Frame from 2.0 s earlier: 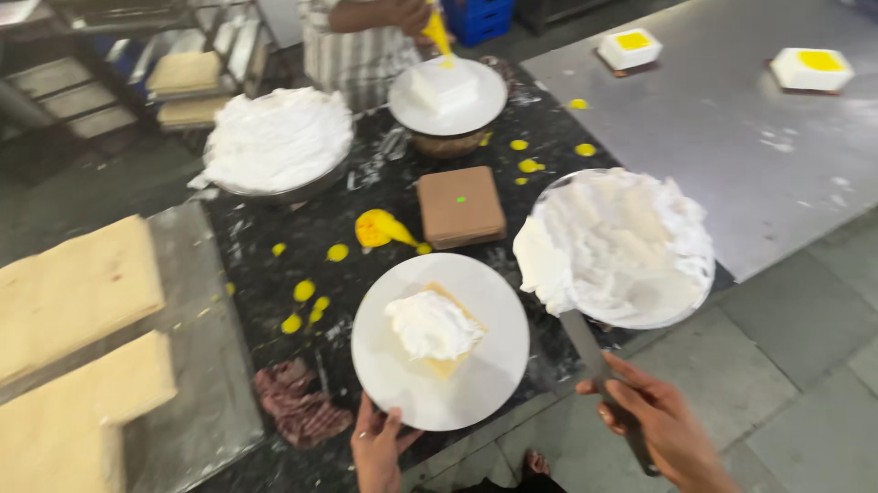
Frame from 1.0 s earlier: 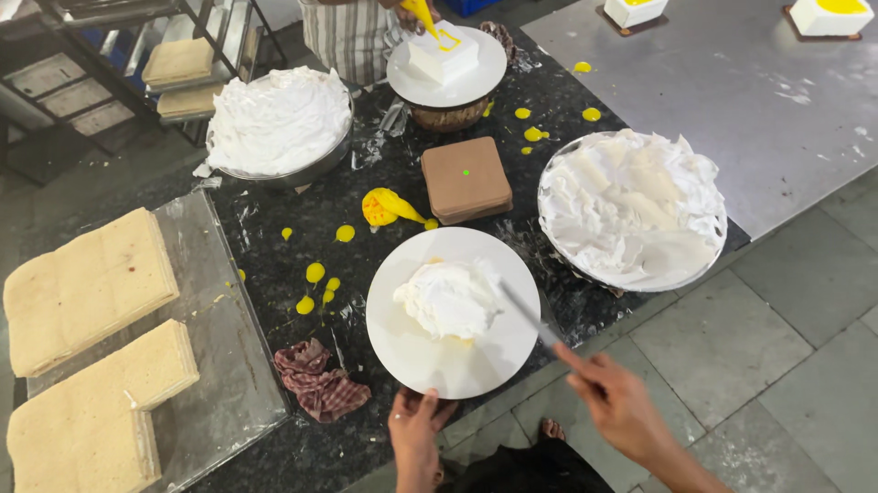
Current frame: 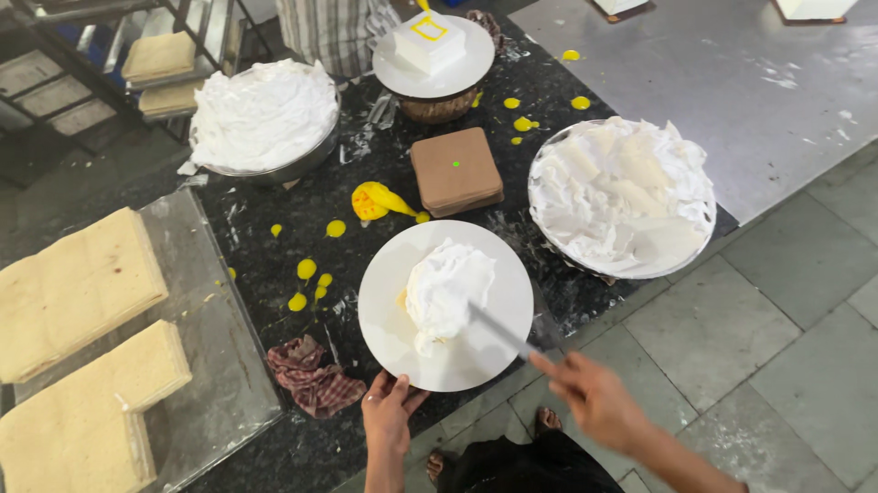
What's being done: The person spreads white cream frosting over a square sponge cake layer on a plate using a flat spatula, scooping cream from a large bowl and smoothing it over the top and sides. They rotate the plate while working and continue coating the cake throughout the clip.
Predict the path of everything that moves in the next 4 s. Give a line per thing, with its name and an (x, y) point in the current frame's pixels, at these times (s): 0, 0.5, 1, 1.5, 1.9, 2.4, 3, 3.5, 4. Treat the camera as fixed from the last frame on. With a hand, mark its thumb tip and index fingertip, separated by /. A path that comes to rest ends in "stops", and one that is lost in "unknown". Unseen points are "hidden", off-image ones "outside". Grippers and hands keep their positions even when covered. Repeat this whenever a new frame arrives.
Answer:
long flat metal spatula: (524, 351) (531, 365) (529, 350) (556, 335) (534, 347) (547, 353) (526, 357) (506, 375) (516, 357)
left hand: (401, 375)/(401, 364) (404, 377)/(401, 365) (412, 381)/(408, 366) (413, 386)/(400, 378) (398, 371)/(385, 346) (423, 384)/(422, 373) (415, 385)/(374, 360) (411, 381)/(373, 354) (463, 414)/(455, 392)
right hand: (559, 385)/(536, 353) (567, 397)/(542, 365) (574, 397)/(545, 361) (580, 385)/(562, 350) (565, 389)/(543, 359) (573, 403)/(556, 366) (557, 406)/(539, 370) (538, 414)/(512, 375) (544, 412)/(529, 377)

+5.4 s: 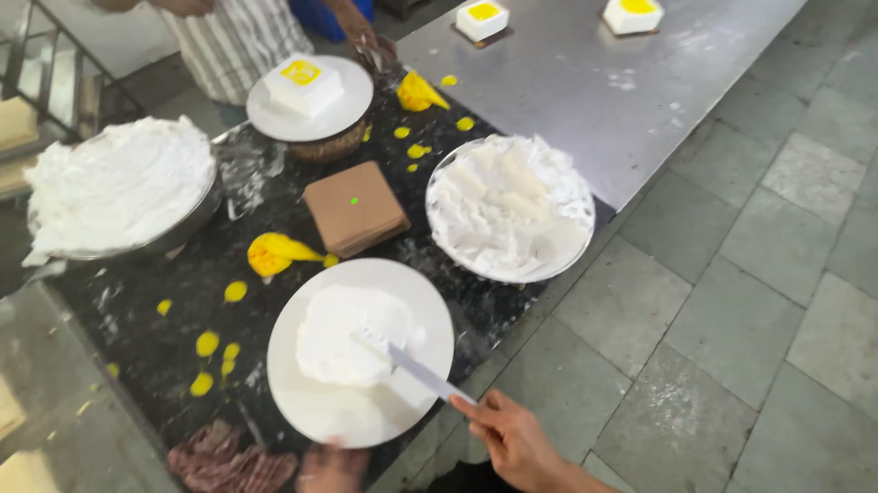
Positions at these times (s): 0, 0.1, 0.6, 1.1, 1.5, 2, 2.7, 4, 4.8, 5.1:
long flat metal spatula: (442, 388) (435, 380) (424, 381) (413, 404) (474, 349) (429, 403) (414, 380) (552, 275) (592, 278) (575, 289)
left hand: (340, 423)/(338, 414) (407, 448)/(406, 433) (397, 483)/(396, 461) (368, 446)/(370, 430) (344, 433)/(346, 422) (331, 429)/(334, 418) (394, 471)/(395, 448) (480, 390)/(472, 374) (425, 406)/(420, 396) (397, 417)/(398, 408)
right hand: (476, 422)/(453, 392) (471, 424)/(451, 394) (462, 421)/(440, 392) (449, 447)/(422, 421) (508, 387)/(490, 357) (472, 430)/(447, 411) (453, 417)/(432, 390) (568, 279)/(550, 259) (612, 280)/(588, 272) (590, 290)/(566, 278)

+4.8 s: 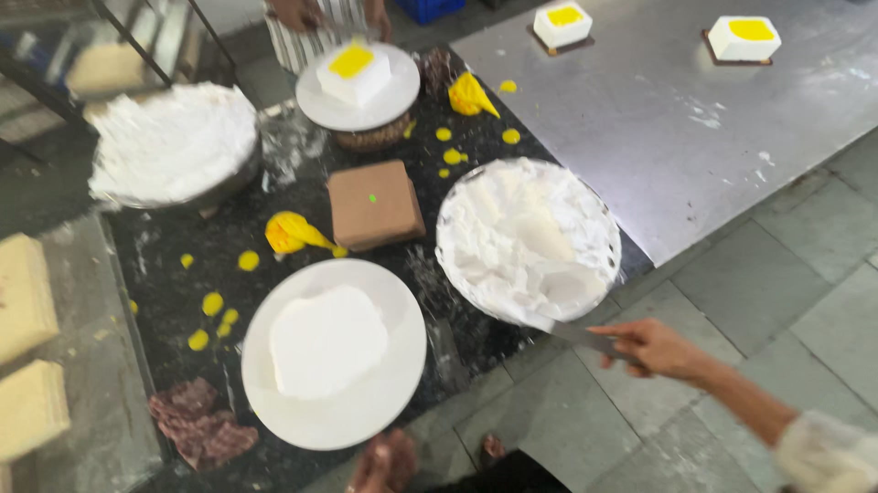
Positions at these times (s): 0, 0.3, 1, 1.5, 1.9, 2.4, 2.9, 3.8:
long flat metal spatula: (593, 340) (567, 348) (250, 374) (237, 331) (258, 344) (261, 362) (248, 384) (234, 344)
white turntable plate with frosted cake: (333, 353) (338, 349) (312, 359) (301, 361) (306, 359) stops
left hand: (384, 425)/(386, 412) (351, 430)/(359, 420) (269, 417)/(253, 393) (265, 413)/(250, 386) (269, 411)/(254, 384) (270, 410)/(255, 382) (268, 409)/(256, 382) (273, 408)/(262, 382)
right hand: (614, 348)/(591, 331) (583, 355)/(561, 334) (295, 368)/(245, 361) (253, 339)/(250, 328) (264, 344)/(274, 338) (270, 369)/(266, 356) (253, 393)/(244, 379) (238, 352)/(242, 339)

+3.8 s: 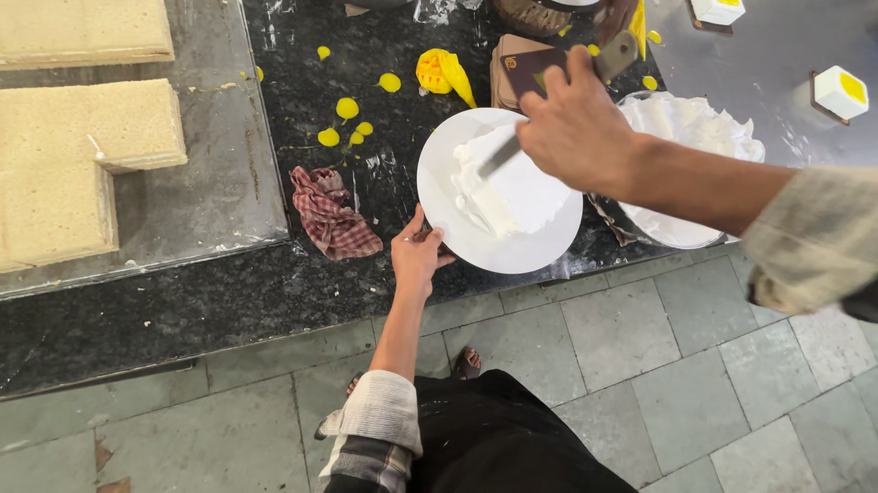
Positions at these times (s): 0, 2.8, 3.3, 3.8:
long flat metal spatula: (538, 130) hidden hidden (719, 320)
white turntable plate with frosted cake: (499, 190) hidden hidden (475, 195)

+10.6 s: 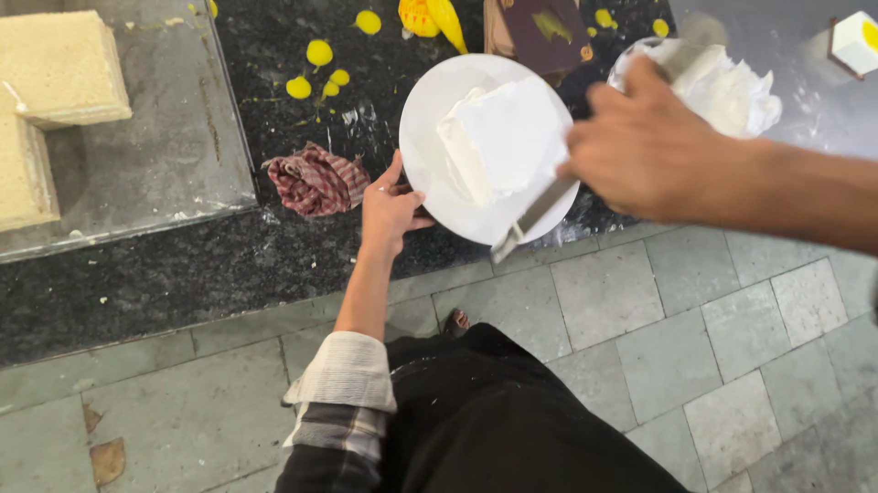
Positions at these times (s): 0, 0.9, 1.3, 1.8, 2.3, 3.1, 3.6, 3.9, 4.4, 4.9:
long flat metal spatula: (576, 171) (631, 44) (760, 170) (675, 231) (667, 209) (587, 116) (578, 113) (585, 114) (589, 118) (584, 107)
left hand: (423, 192)/(401, 145) (428, 188)/(401, 146) (424, 201)/(400, 162) (422, 208)/(395, 170) (420, 209)/(393, 169) (438, 177)/(412, 134) stops
right hand: (590, 168)/(594, 168) (682, 47)/(635, 34) (761, 170)/(742, 159) (689, 239)/(674, 230) (672, 209)/(659, 200) (602, 120)/(578, 97) (596, 110)/(591, 107) (596, 120)/(569, 103) (593, 126)/(576, 110) (592, 127)/(560, 99)

